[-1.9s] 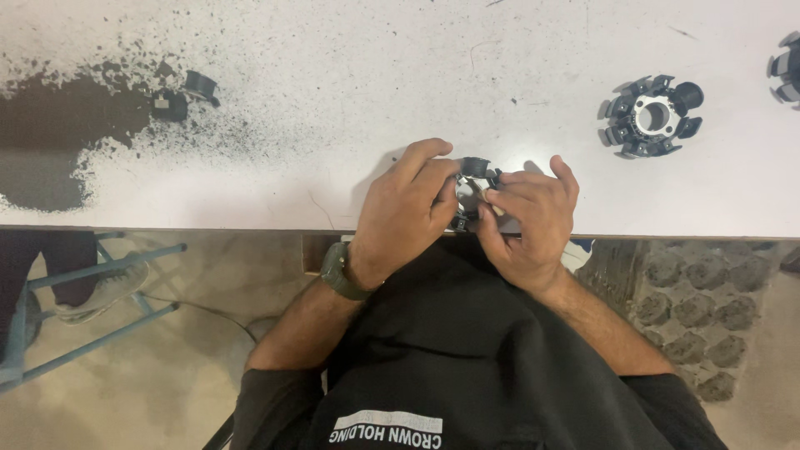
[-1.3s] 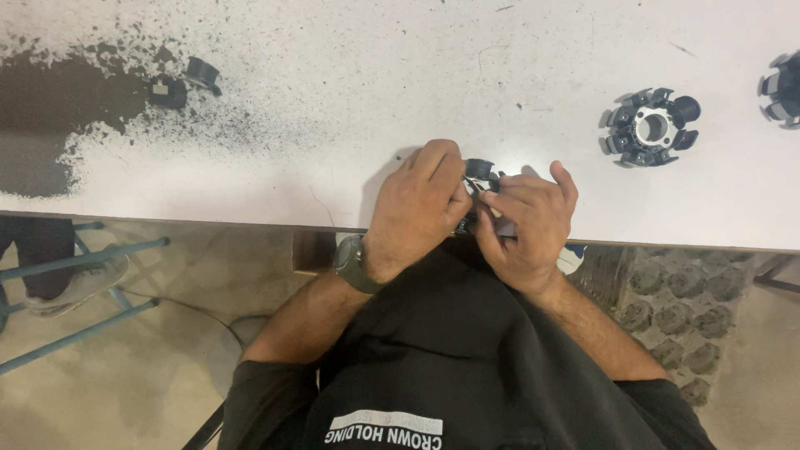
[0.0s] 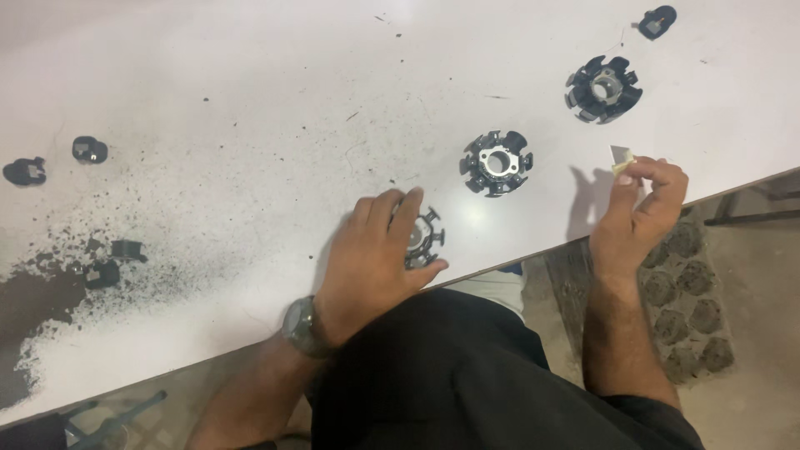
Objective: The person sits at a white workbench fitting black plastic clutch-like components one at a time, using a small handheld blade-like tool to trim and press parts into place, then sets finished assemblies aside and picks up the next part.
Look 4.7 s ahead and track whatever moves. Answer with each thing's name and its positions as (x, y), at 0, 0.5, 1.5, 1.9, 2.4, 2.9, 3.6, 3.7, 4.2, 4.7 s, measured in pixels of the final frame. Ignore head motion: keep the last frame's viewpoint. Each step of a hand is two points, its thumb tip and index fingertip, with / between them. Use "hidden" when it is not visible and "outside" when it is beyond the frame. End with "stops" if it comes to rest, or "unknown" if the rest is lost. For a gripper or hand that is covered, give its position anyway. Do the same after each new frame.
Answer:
black stator ring with metal hub: (410, 236) (398, 147) (402, 145) (402, 145) (402, 145) (402, 145) hidden hidden hidden hidden
black stator ring with metal hub: (496, 164) (496, 164) (427, 261) (425, 260) (438, 254) (426, 257) (416, 131) (412, 128) hidden hidden
black stator ring with metal hub: (602, 89) (602, 89) (602, 89) (602, 89) (602, 89) (602, 89) (597, 85) (594, 65) (422, 104) (677, 134)
small blade with taped handle: (622, 162) (582, 162) (454, 216) (454, 218) (450, 217) (454, 207) (486, 174) stops
left hand: (440, 269)/(416, 190) (428, 178)/(406, 103) (419, 282)/(402, 245) (430, 275)/(415, 257) (426, 252)/(423, 241) (436, 276)/(399, 218) (442, 169)/(413, 97) (442, 164)/(403, 82) (327, 109)/(303, 68) (345, 131)/(331, 102)
right hand: (624, 177)/(628, 170) (589, 183)/(582, 169) (458, 241)/(454, 224) (463, 245)/(457, 229) (455, 239)/(451, 223) (453, 237)/(454, 215) (566, 114)/(601, 91) (555, 94)/(590, 72) (410, 159)/(423, 109) (613, 171)/(674, 134)

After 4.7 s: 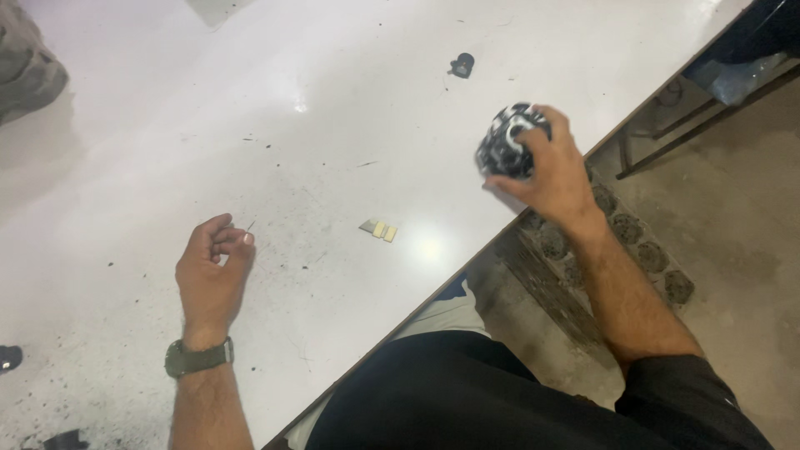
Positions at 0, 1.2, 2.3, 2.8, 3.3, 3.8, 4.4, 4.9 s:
small black plastic bobbin: (461, 65) (461, 65) (461, 65) (462, 65) (505, 38) hidden hidden (43, 308)
left hand: (248, 240)/(229, 220) (253, 248)/(233, 228) (258, 244)/(239, 224) (259, 244)/(240, 225) (261, 247)/(237, 224) (261, 246)/(239, 225) (276, 251)/(252, 226) (303, 446)/(280, 413)
right hand: (487, 183)/(515, 138) (538, 68)/(559, 50) (541, 66)/(556, 58) (447, 78)/(458, 48) (500, 77)/(533, 22) (411, 188)/(419, 168) (371, 251)/(385, 226) (380, 221)/(381, 203)

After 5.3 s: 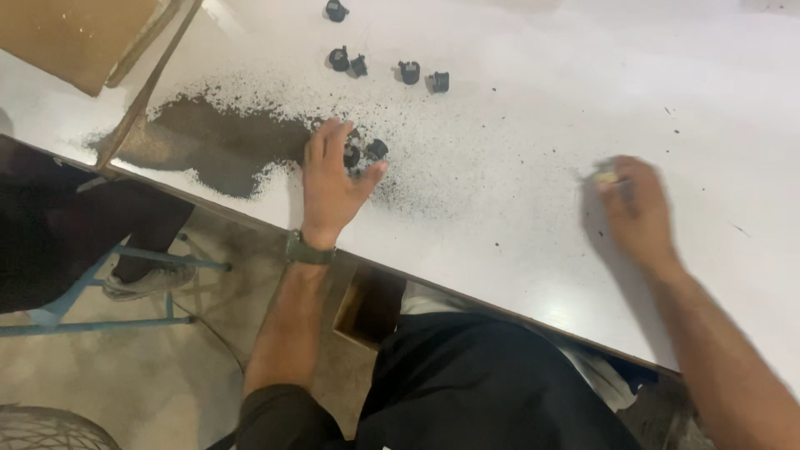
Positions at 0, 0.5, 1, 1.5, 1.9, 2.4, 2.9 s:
small blade with taped handle: (606, 176) (556, 305) (551, 306) (635, 293) (622, 295) (601, 285) (584, 295)
small black plastic bobbin: (439, 82) (439, 82) (473, 93) (692, 229) stops
small black plastic bobbin: (351, 154) (411, 174) (472, 195) (534, 216) stops
small black plastic bobbin: (376, 150) (376, 150) (376, 150) (376, 150) (486, 229) (537, 288) (567, 304)
small black plastic bobbin: (409, 72) (409, 72) (449, 105) (583, 212) stops
small black plastic bobbin: (335, 10) (338, 2) (469, 98) (589, 185) stops
left hand: (395, 166)/(361, 126) outside (476, 125)/(476, 87) (512, 207)/(504, 175) (489, 245)/(503, 212) (554, 304)/(541, 277) (539, 318)/(565, 291)
right hand: (603, 178)/(612, 165) (552, 307)/(552, 302) (554, 305)/(552, 304) (627, 307)/(648, 297) (621, 305)/(646, 298) (598, 316)/(594, 294) (556, 320)/(579, 298)

